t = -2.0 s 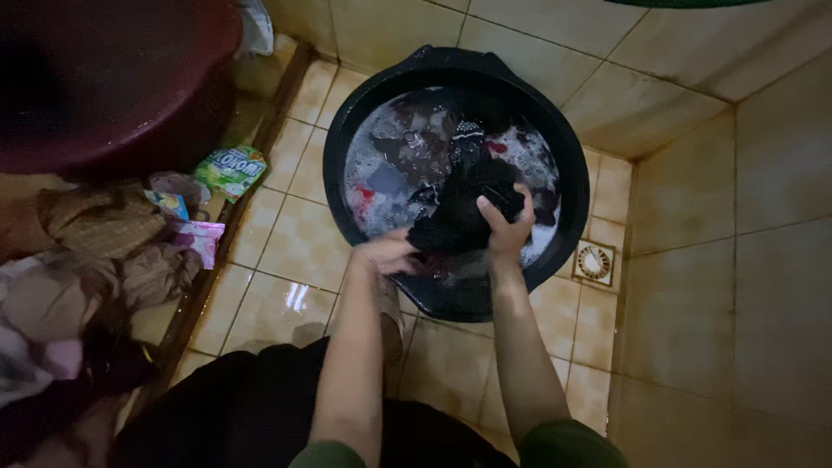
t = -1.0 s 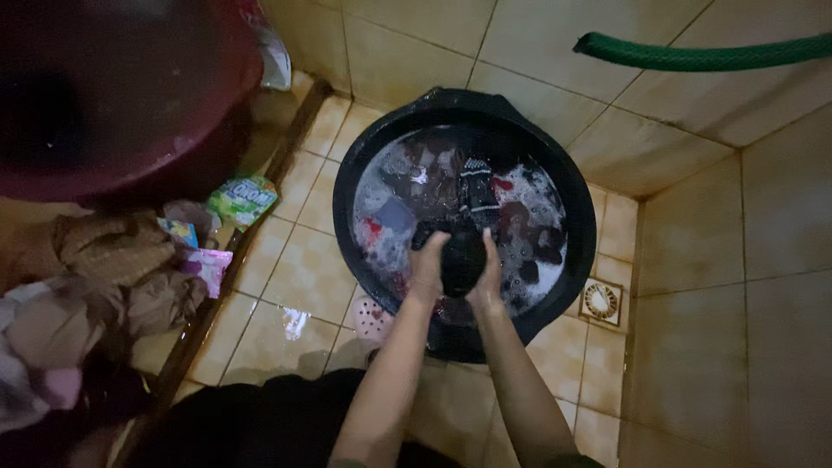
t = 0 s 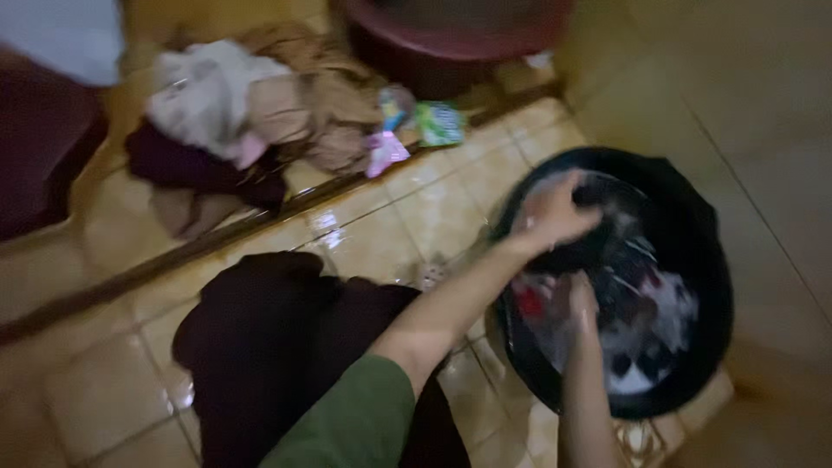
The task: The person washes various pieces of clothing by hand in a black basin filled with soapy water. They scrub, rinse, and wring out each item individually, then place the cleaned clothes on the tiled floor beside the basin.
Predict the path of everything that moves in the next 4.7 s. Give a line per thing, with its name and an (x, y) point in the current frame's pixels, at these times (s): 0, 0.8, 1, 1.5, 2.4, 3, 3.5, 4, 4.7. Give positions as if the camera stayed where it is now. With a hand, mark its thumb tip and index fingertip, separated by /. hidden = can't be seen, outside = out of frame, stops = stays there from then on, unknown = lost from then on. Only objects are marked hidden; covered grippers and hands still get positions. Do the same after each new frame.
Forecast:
plain black garment: (582, 231) (301, 87) stops
black garment with white pattern: (627, 266) (627, 266) (627, 266) (627, 266) (596, 289) (582, 324) outside (646, 279) (665, 317)
left hand: (597, 209)/(578, 178) (376, 140)/(356, 130) (461, 167)/(454, 147) (498, 269)/(492, 254) (513, 255)/(506, 252) (517, 272)/(507, 247) (656, 347)/(651, 282) (633, 240)/(653, 244) (570, 305)/(561, 302)
right hand: (570, 271)/(560, 264) (518, 292)/(521, 290) (515, 293)/(516, 291) (497, 289)/(497, 281) (546, 280)/(572, 278) (605, 323)/(611, 324) outside (662, 361)/(640, 351) (669, 299)/(655, 288)

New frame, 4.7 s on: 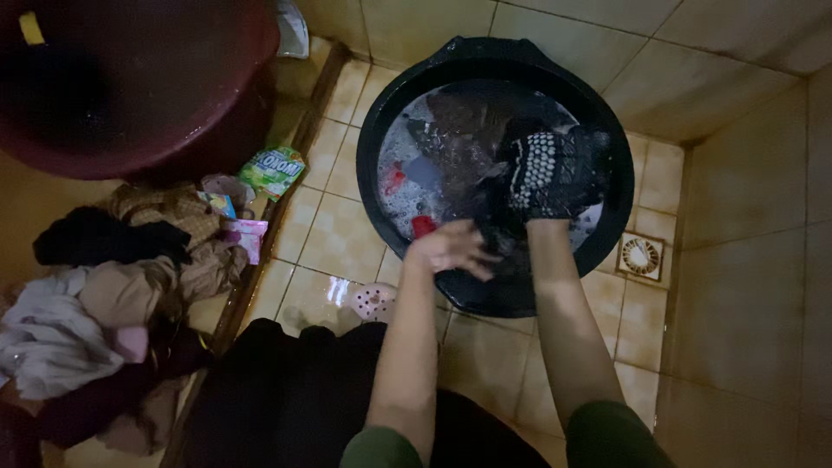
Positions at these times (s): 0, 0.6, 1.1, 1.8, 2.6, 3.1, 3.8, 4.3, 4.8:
black garment with white pattern: (551, 172) (510, 225) (521, 207) (515, 237) (338, 130) (23, 283) (96, 251) stops
blue-grey and red garment: (417, 174) (417, 174) (417, 174) (417, 174) (417, 174) (417, 174) (417, 174) (417, 174) (413, 223)
left hand: (476, 225)/(477, 223) (474, 209)/(488, 216) (456, 193)/(484, 215) (526, 240)/(514, 217) (244, 110)/(271, 90) (83, 260)/(7, 286) (407, 273)/(417, 239) (401, 283)/(418, 255) (404, 273)/(413, 242)
right hand: (546, 154)/(534, 152) (529, 200)/(516, 201) (533, 196)/(520, 194) (514, 227)/(498, 230) (429, 194)/(436, 145) (492, 263)/(498, 243) (469, 266)/(474, 254) (399, 216)/(415, 172) (415, 243)/(420, 227)

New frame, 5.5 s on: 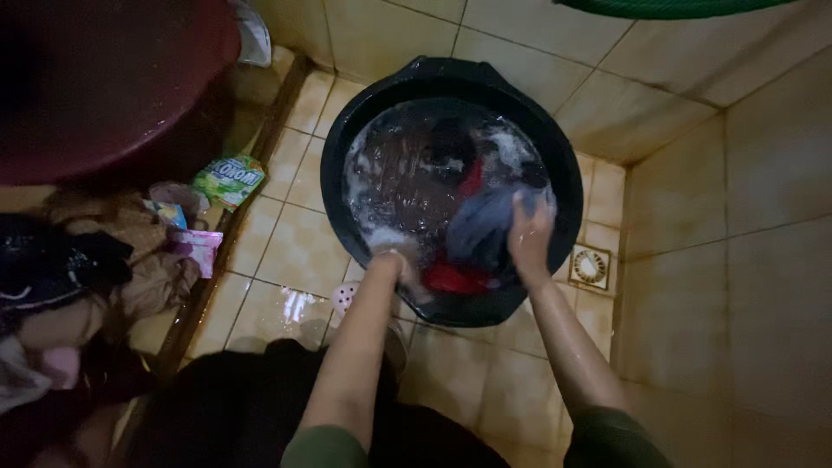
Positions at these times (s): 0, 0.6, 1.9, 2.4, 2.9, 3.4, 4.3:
blue-grey and red garment: (487, 231) (593, 164) (518, 229) (487, 235) (501, 251) (494, 249) (487, 208)
left hand: (425, 283)/(409, 226) (508, 205)/(459, 159) (435, 269)/(438, 258) (458, 231)/(450, 212) (502, 323)/(532, 303) (489, 270)/(504, 231) (467, 182)/(452, 168)
right hand: (517, 194)/(521, 190) (710, 130)/(682, 98) (516, 229)/(504, 208) (491, 240)/(490, 218) (492, 237)/(481, 208) (506, 281)/(494, 253) (515, 248)/(500, 225)

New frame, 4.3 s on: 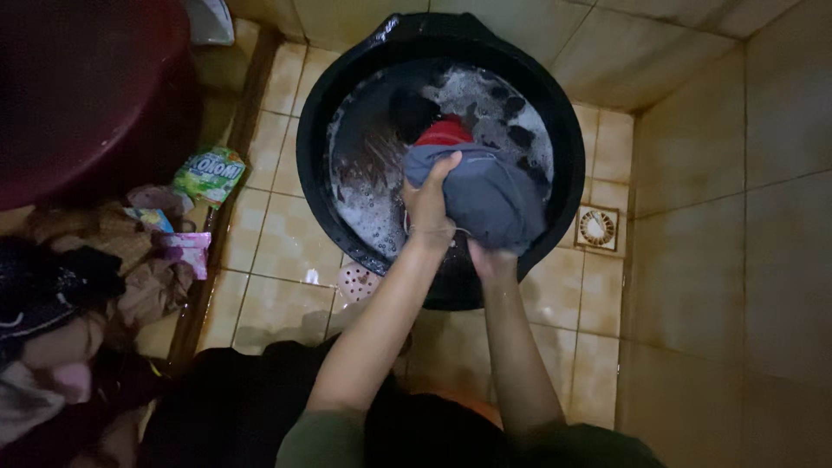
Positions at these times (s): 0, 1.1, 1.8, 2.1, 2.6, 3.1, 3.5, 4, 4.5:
blue-grey and red garment: (474, 190) (478, 202) (447, 254) (359, 214) outside outside outside stops
left hand: (454, 158)/(439, 143) (454, 202)/(447, 171) (480, 283)/(485, 277) (389, 266)/(401, 263) outside (20, 351)/outside (111, 291)/(62, 273) (385, 218)/(379, 194) (373, 244)/(372, 216)
right hand: (517, 220)/(501, 196) (533, 182)/(507, 174) (434, 217)/(438, 205) (363, 198)/(357, 186) (0, 338)/outside (410, 265)/(428, 237) (396, 276)/(416, 255) (369, 269)/(390, 249) (425, 225)/(457, 222)

